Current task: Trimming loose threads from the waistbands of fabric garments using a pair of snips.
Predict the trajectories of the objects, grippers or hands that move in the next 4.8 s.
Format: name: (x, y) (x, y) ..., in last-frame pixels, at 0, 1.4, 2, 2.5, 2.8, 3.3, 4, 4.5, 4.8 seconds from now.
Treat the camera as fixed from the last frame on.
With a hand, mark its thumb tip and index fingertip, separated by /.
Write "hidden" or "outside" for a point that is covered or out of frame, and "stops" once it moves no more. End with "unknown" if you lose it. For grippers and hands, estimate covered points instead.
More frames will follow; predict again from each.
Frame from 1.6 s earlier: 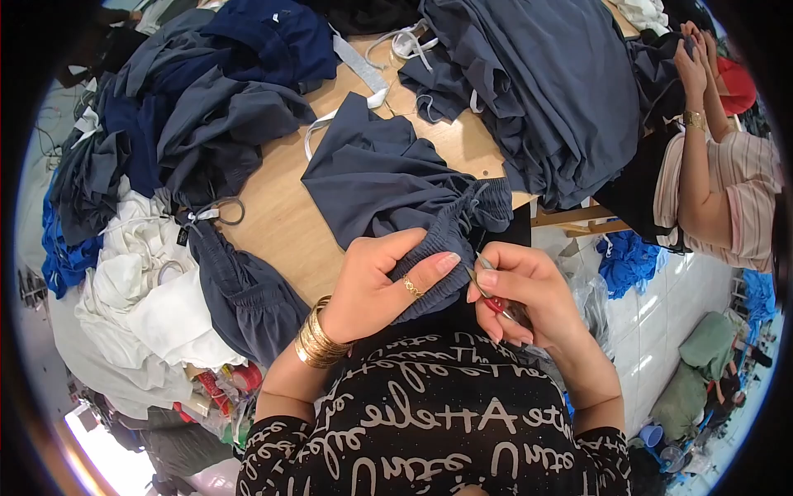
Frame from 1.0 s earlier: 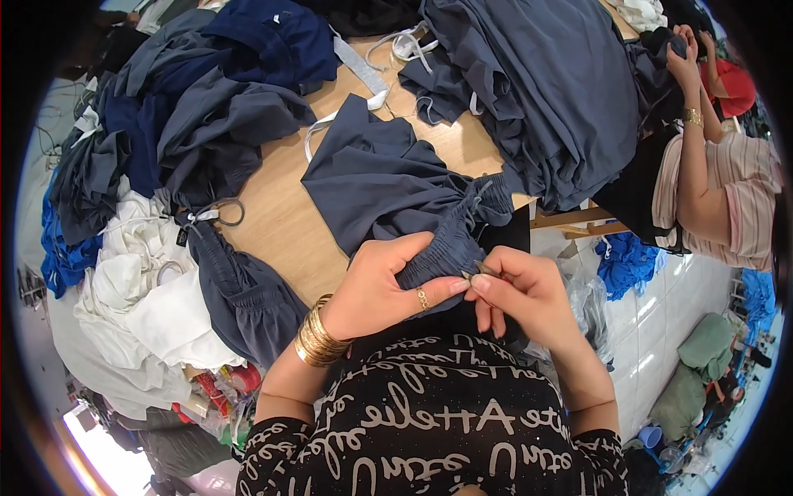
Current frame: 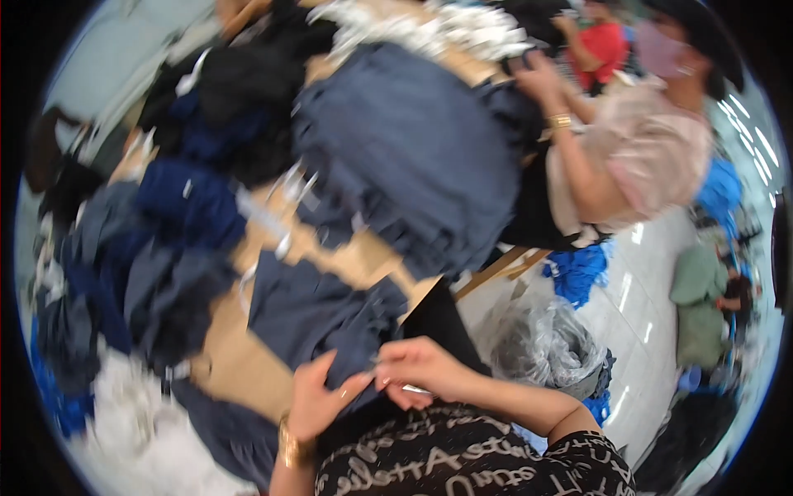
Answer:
gray shorts with elastic waistband: (328, 322) (347, 328) (343, 348) (322, 337) (323, 335) (321, 340) (336, 359) (361, 351) (368, 343)
red-handled thread snips: (403, 382) (390, 377) (467, 342) (425, 364) (414, 371) (400, 334) (423, 338) (355, 310) (325, 296)
left hand: (367, 377)/(353, 364) (351, 374)/(349, 361) (360, 384)/(354, 359) (382, 388)/(375, 371) (381, 380)/(375, 368) (378, 400)/(368, 384) (333, 408)/(336, 389) (316, 364)/(315, 354) (314, 333)/(300, 314)
right hand: (377, 368)/(386, 386) (363, 350)/(381, 387) (444, 306)/(444, 341) (398, 375)/(393, 360) (397, 369)/(396, 371) (395, 366)/(366, 341) (424, 377)/(420, 353) (363, 342)/(366, 323) (344, 309)/(344, 293)

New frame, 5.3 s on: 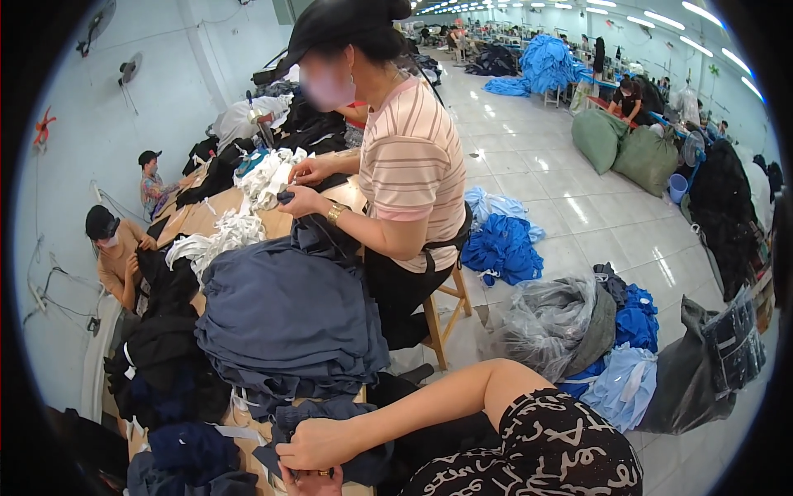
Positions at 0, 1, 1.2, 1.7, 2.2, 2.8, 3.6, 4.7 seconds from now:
gray shorts with elastic waistband: (332, 428) (298, 439) (287, 452) (293, 448) (293, 449) (301, 449) stops
red-handled thread snips: (306, 448) (362, 436) (347, 430) (344, 428) (342, 425) (339, 413) (351, 439) (350, 440)
left hand: (277, 469)/(292, 455) (310, 451)/(309, 445) (311, 452)/(311, 447) (311, 456)/(316, 444) (335, 454)/(329, 443) (349, 463)/(333, 444) (331, 457)/(332, 447) (336, 455)/(340, 450)
right hand: (306, 466)/(300, 457) (347, 461)/(316, 442) (345, 458)/(322, 442) (338, 450)/(327, 441) (328, 446)/(327, 435) (323, 434)/(332, 430) (346, 447)/(349, 437) (349, 448)/(352, 438)

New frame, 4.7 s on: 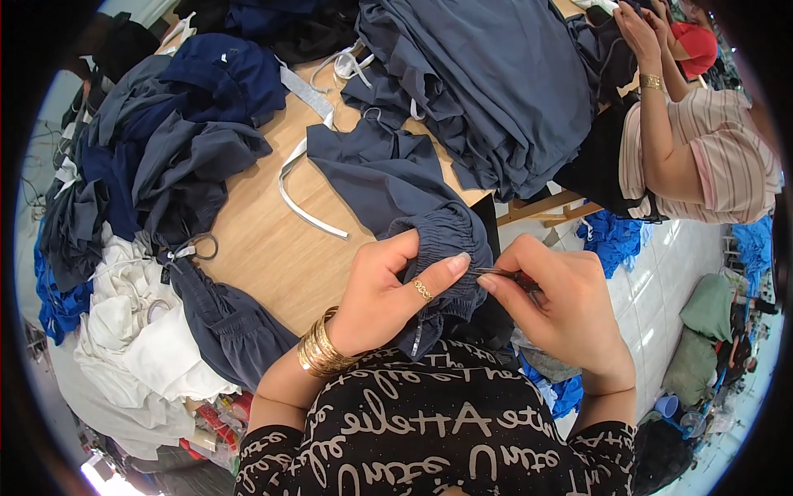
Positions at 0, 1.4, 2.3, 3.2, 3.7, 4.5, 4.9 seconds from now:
red-handled thread snips: (511, 277) (516, 278) (511, 272) (490, 290) (486, 289) (483, 283) (493, 286)
right hand: (493, 280)/(518, 280) (495, 284)/(517, 281) (486, 286)/(505, 286) (479, 301)/(507, 291) (478, 301)/(510, 296) (477, 293)/(505, 290) (475, 297)/(507, 288)

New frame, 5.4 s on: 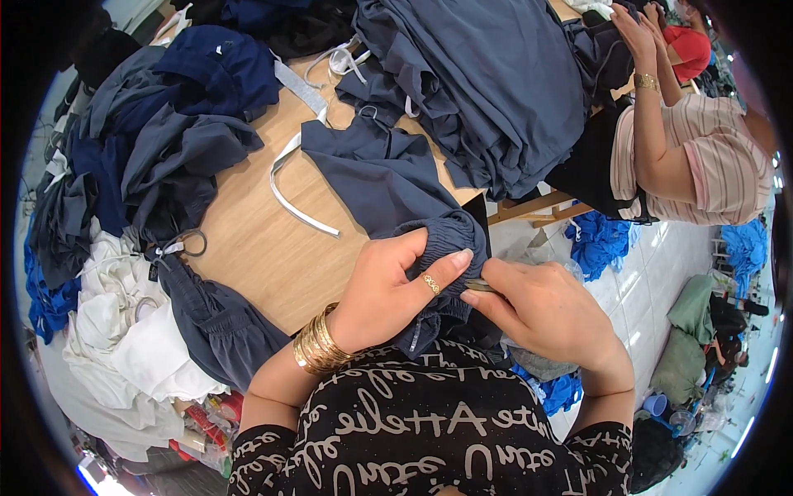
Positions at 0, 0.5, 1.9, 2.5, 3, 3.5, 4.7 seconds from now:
gray shorts with elastic waistband: (403, 205) (403, 203) (408, 219) (398, 222) (397, 225) (398, 221) hidden
red-handled thread snips: (483, 286) (481, 287) (537, 233) (473, 272) (466, 278) (470, 273) hidden
left hand: (464, 259)/(461, 254) (464, 259)/(461, 258) (448, 281)/(450, 254) (418, 268)/(419, 262) (425, 273)/(421, 268) (426, 272)/(422, 265) unknown
right hand: (474, 299)/(506, 294) (465, 300)/(500, 294) (508, 225)/(511, 212) (459, 285)/(469, 260) stops

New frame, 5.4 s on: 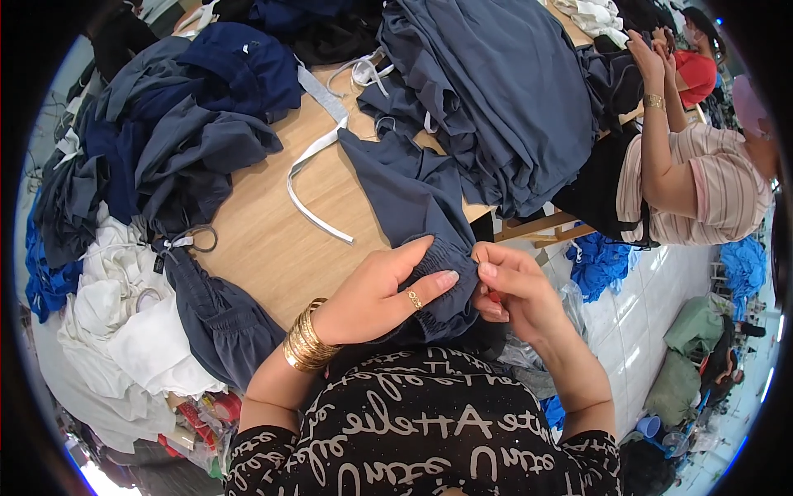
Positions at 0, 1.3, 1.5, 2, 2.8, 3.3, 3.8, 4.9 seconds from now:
gray shorts with elastic waistband: (421, 226) (427, 229) (425, 233) (455, 225) (454, 268) (446, 270) (434, 253) (435, 257)
red-handled thread snips: (494, 295) (501, 308) (493, 307) (496, 288) (500, 257) (530, 243) (468, 331) (521, 256)
left hand: (451, 277)/(444, 268) (440, 284)/(422, 280) (439, 286)/(419, 282) (420, 306)/(426, 290) (460, 293)/(468, 284) (424, 278)/(426, 268) (400, 271)/(377, 250) (417, 275)/(384, 257)
right hand: (477, 266)/(482, 281) (461, 299)/(468, 271) (467, 285)/(473, 277) (448, 317)/(451, 315) (480, 295)/(453, 265) (491, 275)/(500, 261) (449, 306)/(449, 292) (490, 240)/(478, 247)

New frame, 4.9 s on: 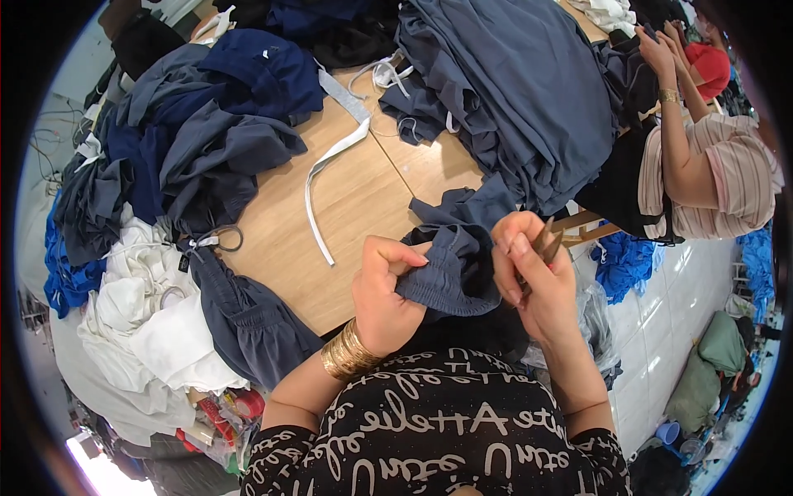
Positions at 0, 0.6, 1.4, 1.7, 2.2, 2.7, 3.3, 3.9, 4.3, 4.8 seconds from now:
gray shorts with elastic waistband: (458, 254) (455, 250) (430, 257) (427, 252) (450, 257) (453, 255) (446, 254) (445, 254) (441, 261) (441, 283)
red-handled thread snips: (543, 252) (501, 285) (486, 282) (481, 281) (562, 196) (492, 290) (482, 298) (482, 300) (492, 259) (507, 271)
left hand: (441, 272)/(408, 254) (431, 265)/(401, 248) (367, 225)/(348, 211) (371, 231)/(386, 207) (410, 259)/(418, 261) (441, 259)/(441, 270) (443, 263)/(432, 272) (448, 270)/(438, 272) (451, 306)/(452, 282) (434, 323)/(428, 306)
right hand: (511, 236)/(500, 244) (474, 269)/(477, 263) (489, 250)/(496, 249) (456, 279)/(460, 262) (526, 200)/(529, 202) (474, 294)/(482, 295) (466, 308)/(478, 309) (471, 306)/(486, 308) (459, 284)/(450, 234) (484, 316)/(521, 284)

